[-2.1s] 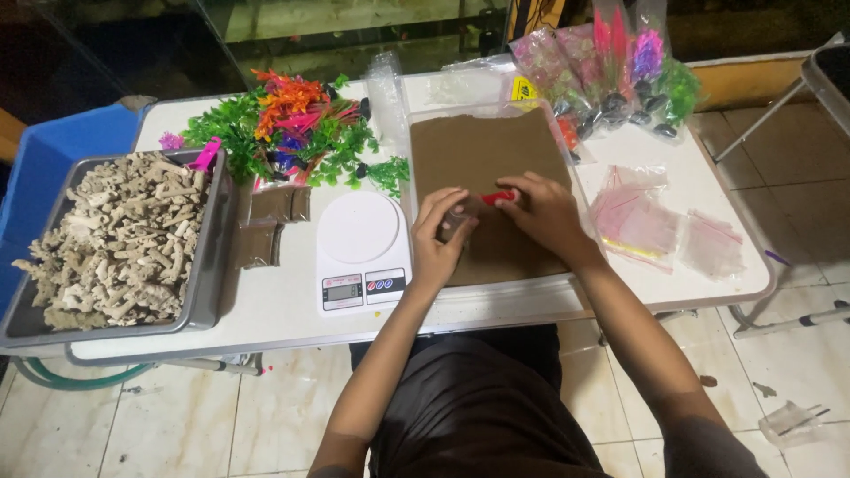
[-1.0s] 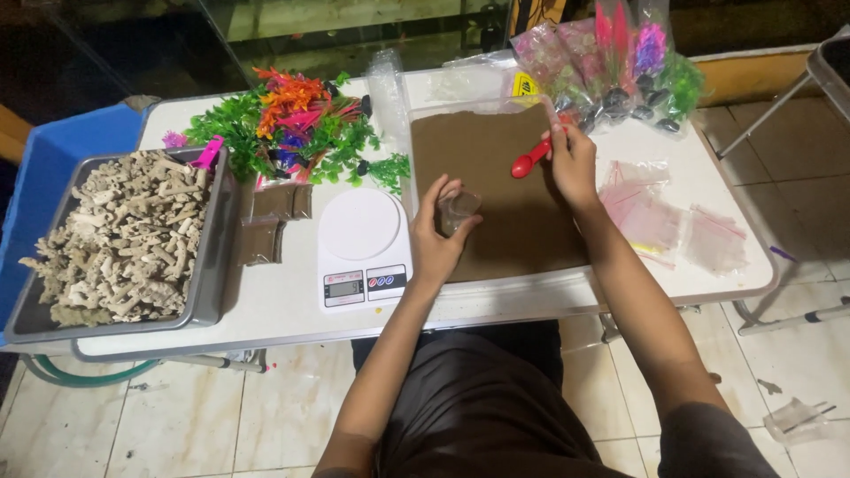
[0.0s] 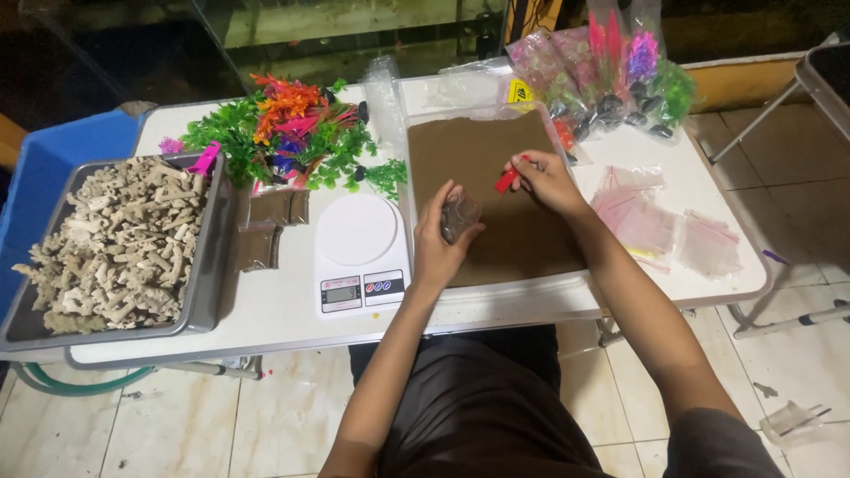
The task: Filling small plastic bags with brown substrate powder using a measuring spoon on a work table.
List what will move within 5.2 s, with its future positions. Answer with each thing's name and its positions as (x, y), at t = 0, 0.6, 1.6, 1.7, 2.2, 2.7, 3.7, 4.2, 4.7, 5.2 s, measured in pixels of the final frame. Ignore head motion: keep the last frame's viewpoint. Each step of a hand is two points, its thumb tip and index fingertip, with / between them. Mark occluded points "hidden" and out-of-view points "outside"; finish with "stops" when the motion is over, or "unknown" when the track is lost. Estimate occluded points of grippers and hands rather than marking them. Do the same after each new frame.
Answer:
red measuring spoon: (506, 179) (502, 173) (516, 149) (514, 150) (499, 163) (490, 170) (486, 171) (486, 166) (528, 154) (547, 162)
small clear zip bag: (458, 216) (458, 216) (458, 182) stops
left hand: (484, 227)/(451, 181) (484, 228)/(454, 183) (483, 190)/(450, 146) (485, 193)/(453, 146) (485, 198)/(455, 149) (486, 197)/(458, 150) (486, 192)/(461, 148) (474, 182)/(448, 144) (481, 192)/(446, 145) (482, 191)/(451, 147)
right hand: (512, 158)/(505, 169) (518, 151)/(508, 159) (552, 130)/(533, 135) (548, 132)/(529, 136) (527, 145)/(513, 147) (514, 157)/(500, 153) (507, 166)/(494, 161) (519, 159)/(505, 153) (546, 138)/(537, 139) (571, 136)/(560, 148)

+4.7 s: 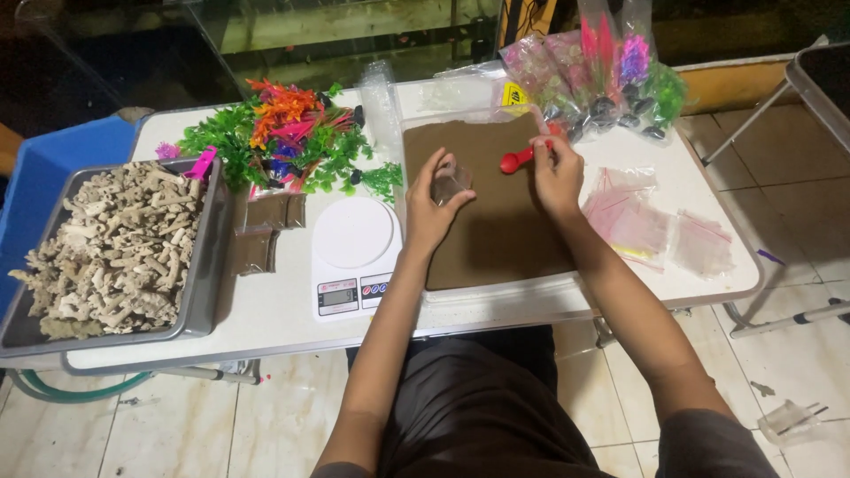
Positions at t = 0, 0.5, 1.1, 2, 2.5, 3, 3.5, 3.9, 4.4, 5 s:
red measuring spoon: (523, 157) (542, 164) (534, 170) (516, 176) (512, 179) (511, 178) (515, 174) (519, 164) (504, 163) (486, 171)
right hand: (540, 140)/(531, 141) (565, 139)/(555, 150) (551, 143)/(539, 156) (522, 152)/(514, 162) (514, 159)/(508, 169) (517, 156)/(511, 166) (527, 145)/(519, 156) (541, 137)/(531, 145) (530, 142)/(517, 146) (512, 159)/(497, 154)

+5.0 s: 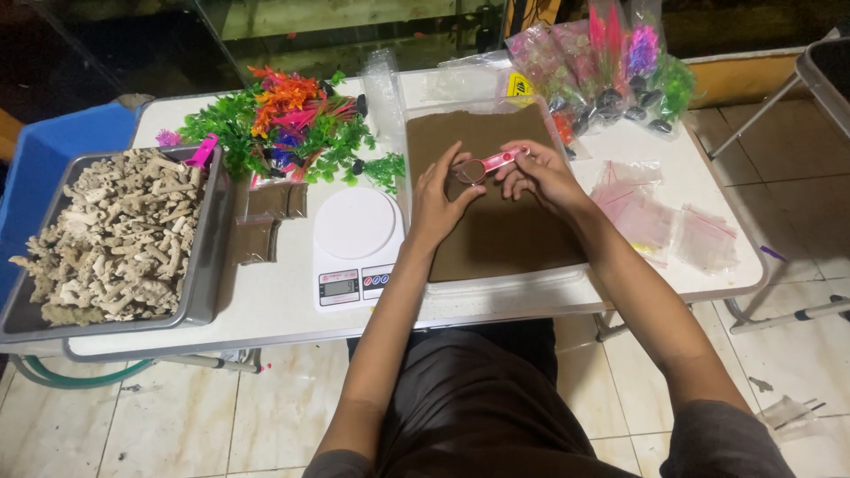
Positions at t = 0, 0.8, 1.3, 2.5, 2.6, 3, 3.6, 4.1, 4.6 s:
red measuring spoon: (490, 163) (489, 164) (485, 164) (529, 152) (528, 155) (523, 161) (509, 167) stops
right hand: (517, 151)/(502, 146) (516, 156)/(501, 150) (515, 161)/(502, 156) (549, 135)/(538, 135) (545, 138)/(536, 140) (537, 144)/(527, 147) (519, 152)/(509, 156) (516, 153)/(506, 155) (526, 146)/(516, 148)

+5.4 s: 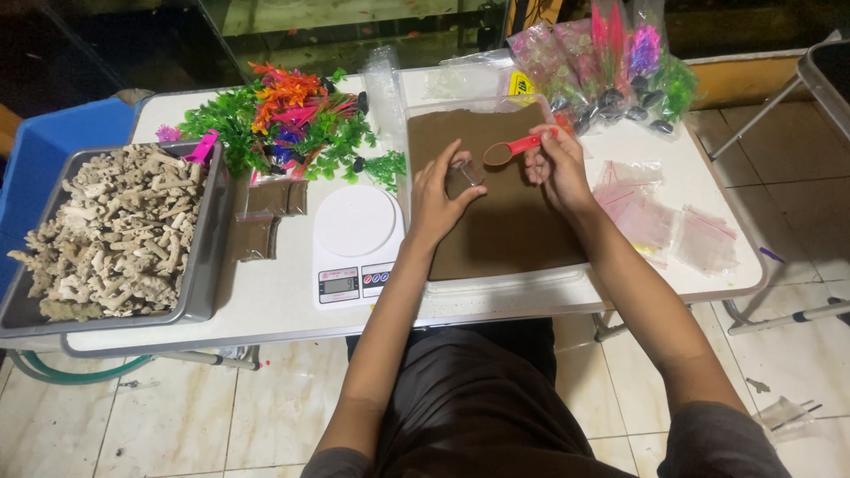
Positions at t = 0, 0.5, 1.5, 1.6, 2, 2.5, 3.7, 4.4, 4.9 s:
red measuring spoon: (517, 146) (501, 159) (495, 159) (498, 155) (520, 137) (525, 148) (506, 165) (510, 159) (516, 144)
left hand: (487, 194)/(459, 140) (488, 195)/(463, 142) (486, 192)/(459, 140) (485, 190)/(458, 138) (475, 178)/(437, 133) (483, 184)/(450, 136) (482, 183)/(449, 135) unknown
right hand: (543, 131)/(534, 130) (528, 143)/(515, 139) (525, 153)/(512, 149) (531, 149)/(518, 144) (545, 130)/(534, 126) (541, 139)/(534, 136) (519, 153)/(509, 153) (530, 144)/(519, 144) (545, 132)/(535, 130)

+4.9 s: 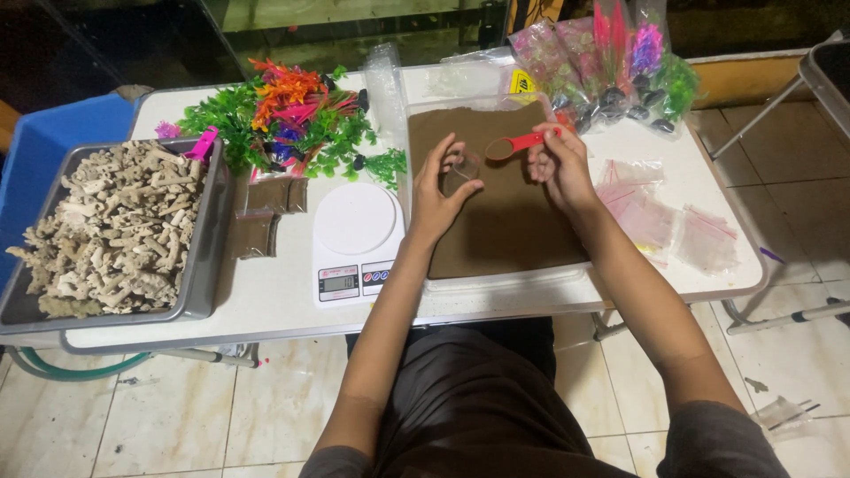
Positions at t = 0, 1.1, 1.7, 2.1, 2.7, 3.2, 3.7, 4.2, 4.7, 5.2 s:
red measuring spoon: (518, 142) (500, 156) (498, 156) (498, 156) (521, 133) (526, 145) (523, 154) (515, 159) (503, 166) (499, 166)
right hand: (547, 130)/(537, 128) (528, 151)/(516, 141) (528, 151)/(515, 143) (526, 155)/(514, 147) (550, 131)/(541, 123) (538, 137)/(532, 133) (535, 148)/(529, 145) (528, 158)/(523, 151) (515, 168)/(511, 159) (511, 165)/(507, 154)

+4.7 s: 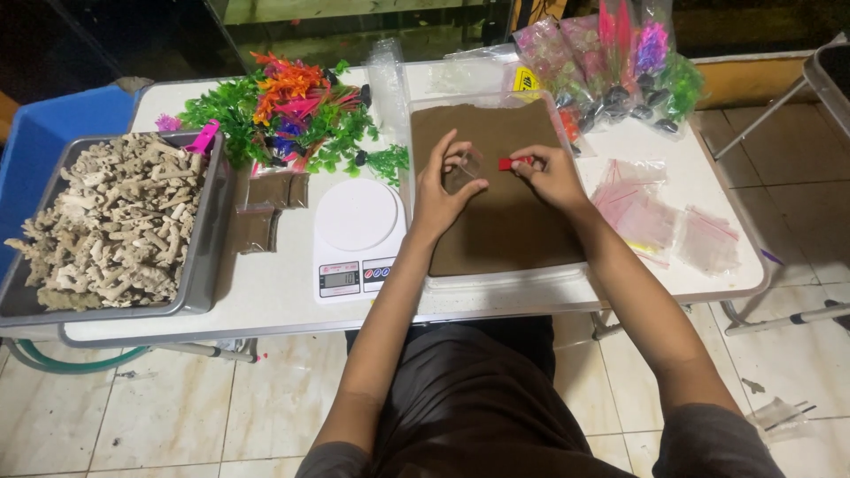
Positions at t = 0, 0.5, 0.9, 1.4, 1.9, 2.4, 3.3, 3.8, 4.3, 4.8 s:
red measuring spoon: (506, 163) (502, 163) (504, 160) (509, 153) (512, 143) (515, 141) (505, 153) stops
right hand: (518, 166)/(514, 157) (514, 162)/(510, 152) (518, 155)/(514, 148) (526, 143)/(522, 138) (534, 139)/(532, 134) (541, 141)/(540, 134) (530, 153)/(527, 139) (526, 156)/(526, 141) (524, 159)/(524, 141) (521, 159)/(521, 146)

